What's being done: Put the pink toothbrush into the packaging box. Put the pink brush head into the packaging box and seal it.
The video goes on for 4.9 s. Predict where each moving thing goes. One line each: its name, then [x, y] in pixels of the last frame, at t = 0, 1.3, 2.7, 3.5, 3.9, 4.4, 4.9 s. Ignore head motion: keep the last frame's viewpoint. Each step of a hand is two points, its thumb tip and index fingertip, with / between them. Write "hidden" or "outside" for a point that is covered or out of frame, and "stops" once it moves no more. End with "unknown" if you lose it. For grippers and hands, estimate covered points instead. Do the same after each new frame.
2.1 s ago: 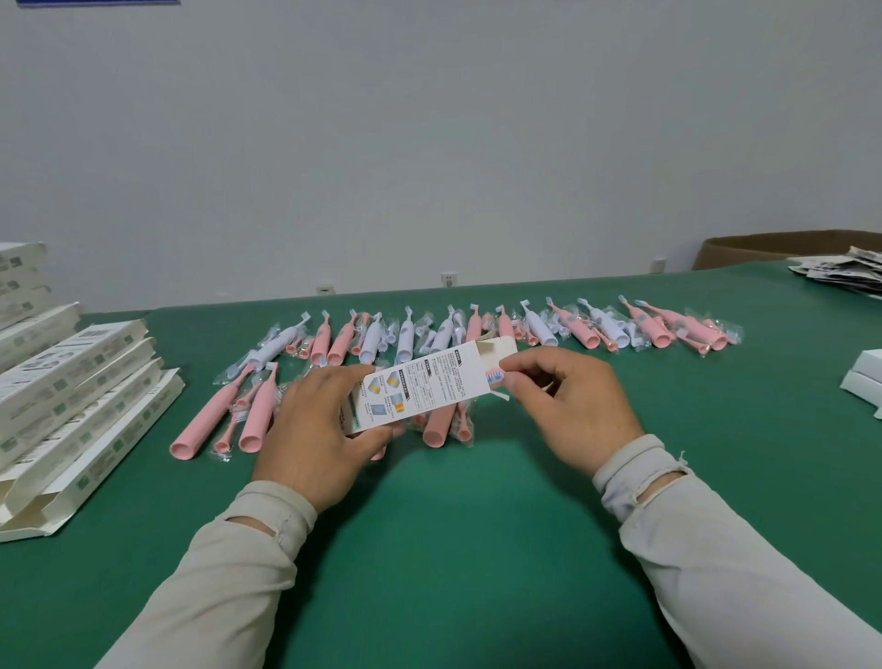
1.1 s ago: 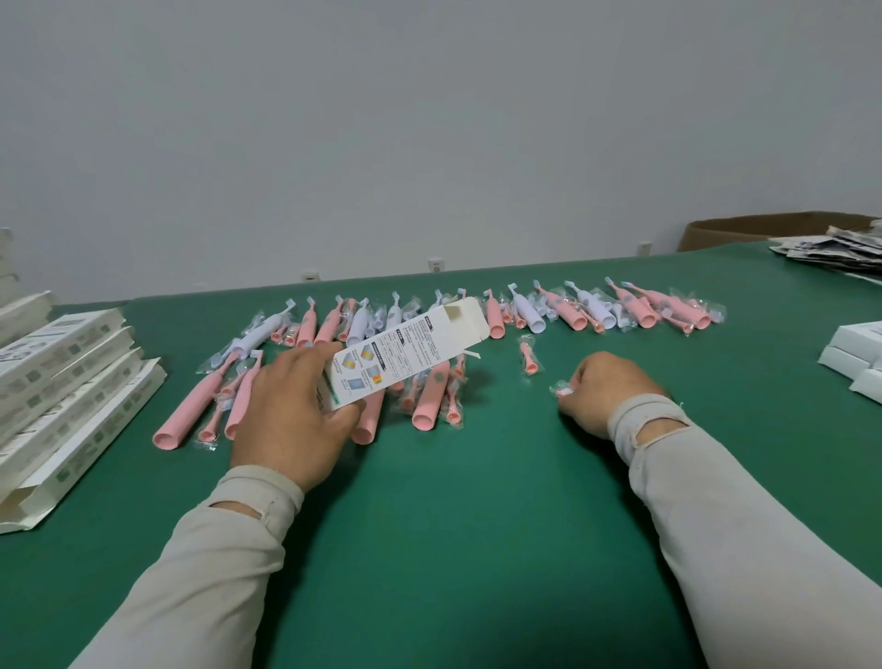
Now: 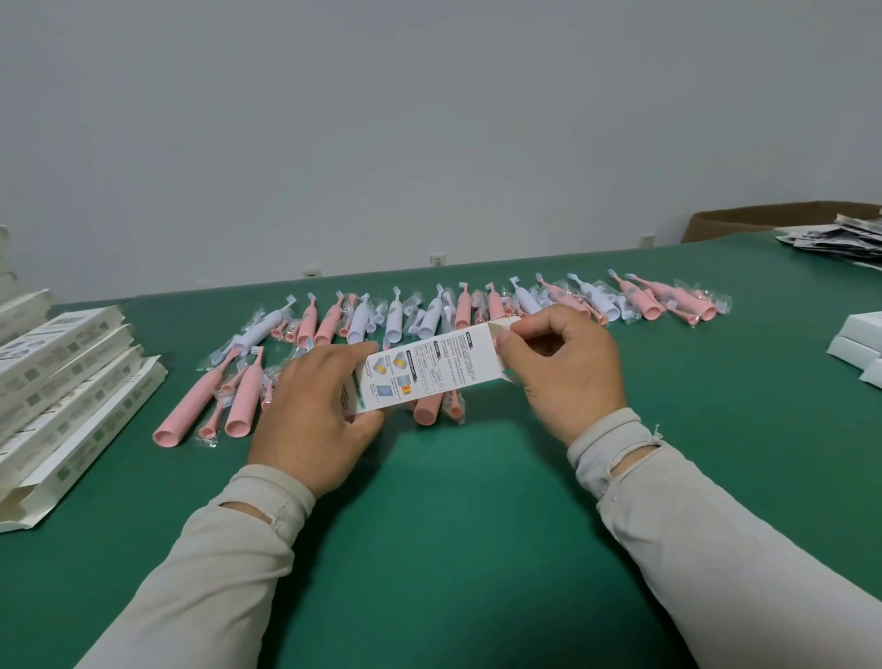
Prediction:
white toothbrush box: [427, 367] [413, 352] [421, 369] [422, 361] [419, 359] [419, 360] [414, 354]
left hand: [378, 407]/[371, 345] [364, 402]/[347, 339] [376, 407]/[369, 344] [377, 402]/[367, 340] stops
right hand: [500, 332]/[510, 338] [560, 385]/[552, 358] [497, 357]/[480, 342] [499, 343]/[477, 314] [494, 335]/[475, 308] [492, 323]/[493, 309] [477, 338]/[472, 307]

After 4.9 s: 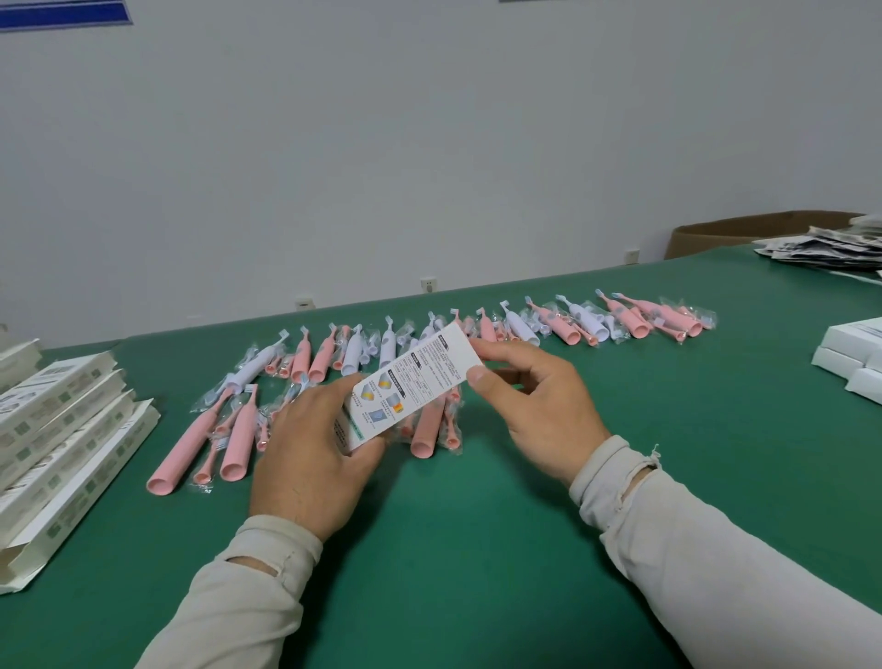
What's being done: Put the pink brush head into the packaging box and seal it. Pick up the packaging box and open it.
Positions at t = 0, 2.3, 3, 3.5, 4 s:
white toothbrush box: [408, 385] outside stops
white toothbrush box: [52, 388] [52, 388] [52, 388] outside [430, 308]

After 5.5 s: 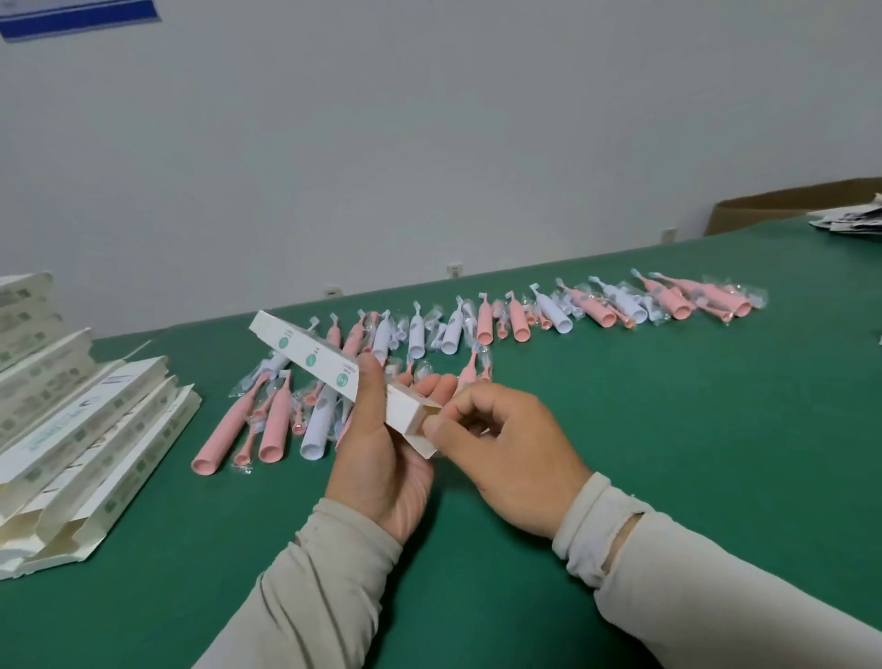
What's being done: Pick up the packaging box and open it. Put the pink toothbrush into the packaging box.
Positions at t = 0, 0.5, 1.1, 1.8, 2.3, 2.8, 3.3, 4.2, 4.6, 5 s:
white toothbrush box: [342, 372] [345, 375] [382, 307] [432, 368] [387, 351] [386, 352] [404, 362] [403, 378] [409, 377] [420, 386]
pink electric toothbrush: [469, 372] [469, 372] [469, 372] [469, 372] [458, 406] [506, 418] [511, 434] [533, 368] [543, 367] [536, 389]
wrapped pink brush head: [485, 365] [485, 365] [485, 365] [485, 365] [485, 365] [569, 370] [602, 370] hidden hidden hidden
left hand: [371, 357]/[420, 365] [351, 350]/[412, 368] [430, 380]/[394, 362] [420, 412]/[382, 357] [369, 391]/[329, 359] [367, 394]/[327, 359] [382, 405]/[343, 368] [377, 419]/[354, 366] [386, 416]/[358, 365] [399, 426]/[374, 364]
right hand: [425, 425]/[434, 435] [432, 424]/[423, 416] [468, 387]/[464, 381] [525, 337]/[519, 341] [478, 434]/[423, 407] [495, 434]/[473, 431] [533, 424]/[495, 428] [528, 379]/[531, 375] [538, 374]/[549, 377] [522, 402]/[519, 385]

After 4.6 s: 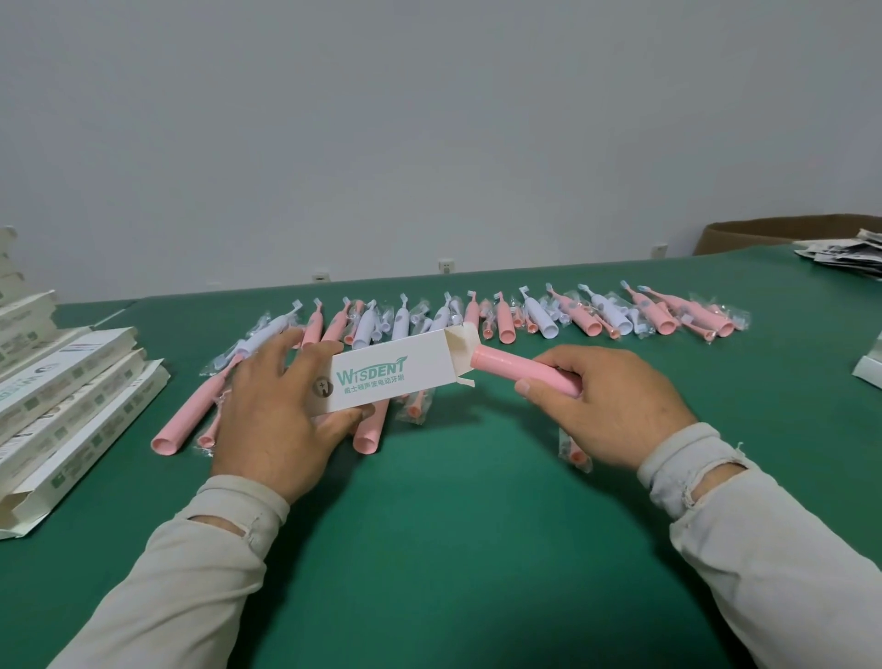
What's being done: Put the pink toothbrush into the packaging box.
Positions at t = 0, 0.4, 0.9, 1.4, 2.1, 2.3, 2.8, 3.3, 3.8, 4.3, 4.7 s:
white toothbrush box: [390, 370] [401, 381] [403, 381] [405, 382] [409, 383] [418, 386] [410, 371] [414, 373] [427, 383] [438, 386] [438, 384]
pink electric toothbrush: [526, 371] [517, 393] [505, 383] [487, 380] [492, 386] hidden hidden hidden hidden hidden hidden
wrapped pink brush head: [575, 452] [575, 452] [575, 452] [575, 452] [576, 445] [577, 443] [577, 439] [545, 379] [555, 343] [541, 354] hidden
left hand: [362, 408]/[338, 353] [374, 420]/[353, 353] [378, 422]/[356, 356] [383, 421]/[357, 353] [390, 426]/[360, 356] [401, 429]/[370, 363] [368, 416]/[345, 357] [370, 419]/[348, 358] [387, 424]/[366, 362] [404, 426]/[379, 367] [407, 425]/[382, 365]
right hand: [521, 378]/[531, 381] [502, 405]/[501, 387] [508, 394]/[512, 381] [517, 367]/[523, 358] [499, 384]/[491, 386] [501, 394]/[488, 401] [573, 407]/[582, 414] [542, 398]/[531, 350] [535, 345]/[554, 333] [536, 343]/[567, 336] [493, 378]/[481, 358]

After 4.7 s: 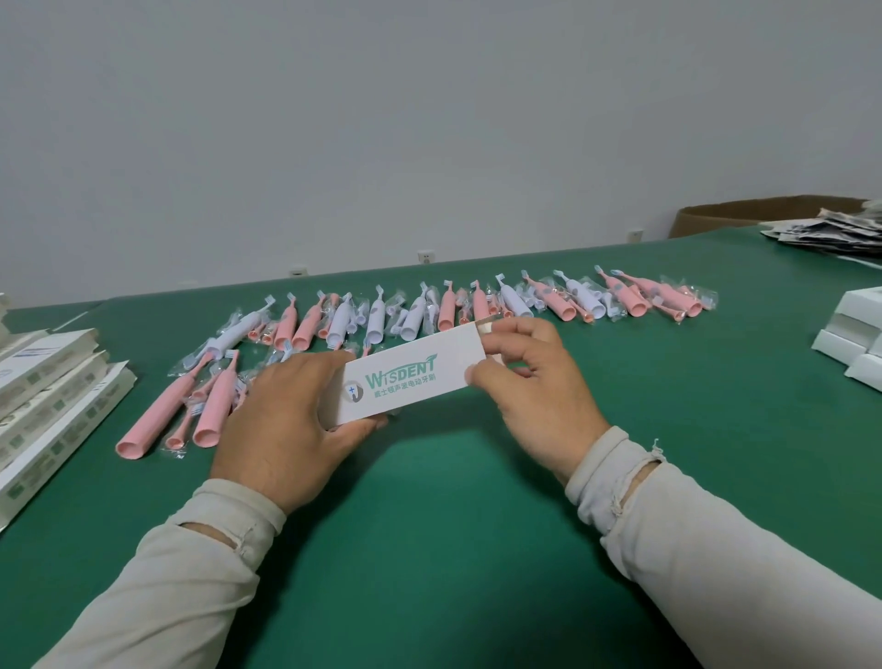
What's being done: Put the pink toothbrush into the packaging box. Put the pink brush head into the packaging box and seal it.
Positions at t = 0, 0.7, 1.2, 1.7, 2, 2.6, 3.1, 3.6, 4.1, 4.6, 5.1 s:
wrapped pink brush head: hidden [552, 369] [512, 328] [494, 335] [492, 337] hidden hidden hidden hidden hidden hidden
right hand: [463, 364]/[450, 345] [560, 378]/[563, 360] [517, 312]/[540, 297] [485, 343]/[499, 359] [488, 342]/[504, 340] [490, 385]/[458, 348] [484, 356]/[465, 330] [480, 350]/[491, 291] [491, 341]/[483, 332] [488, 346]/[470, 330] [474, 359]/[470, 312]

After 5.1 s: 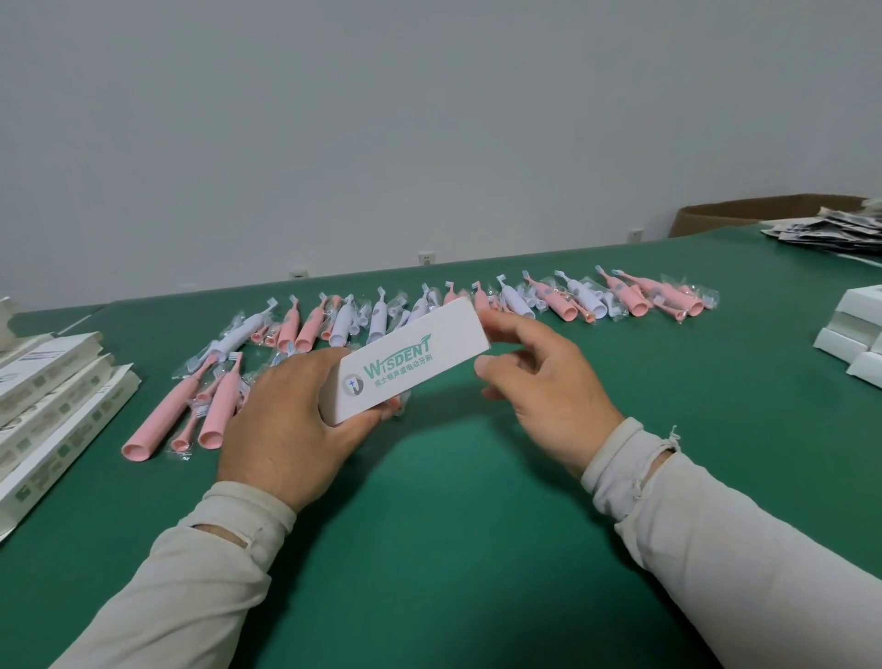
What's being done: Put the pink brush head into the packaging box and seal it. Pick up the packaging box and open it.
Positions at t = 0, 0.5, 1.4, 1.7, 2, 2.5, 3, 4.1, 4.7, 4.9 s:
white toothbrush box: [407, 360] [499, 358] outside outside outside outside hidden hidden hidden hidden
white toothbrush box: [46, 366] [46, 366] [46, 366] [46, 366] [46, 366] [46, 366] [46, 366] [469, 281] [251, 324] [252, 328]
left hand: [395, 406]/[360, 358] [449, 425]/[430, 359] [556, 438]/[557, 436] [556, 443]/[564, 435] [558, 444]/[567, 435] [508, 396]/[514, 405] [188, 421]/[169, 390] [434, 379]/[441, 368] [293, 305]/[331, 315] [294, 313]/[325, 313]
right hand: [477, 359]/[472, 312] [491, 360]/[494, 370] outside outside outside [570, 363]/[565, 357] [393, 396]/[388, 404] [454, 329]/[436, 321] [347, 392]/[360, 383] [344, 401]/[368, 387]

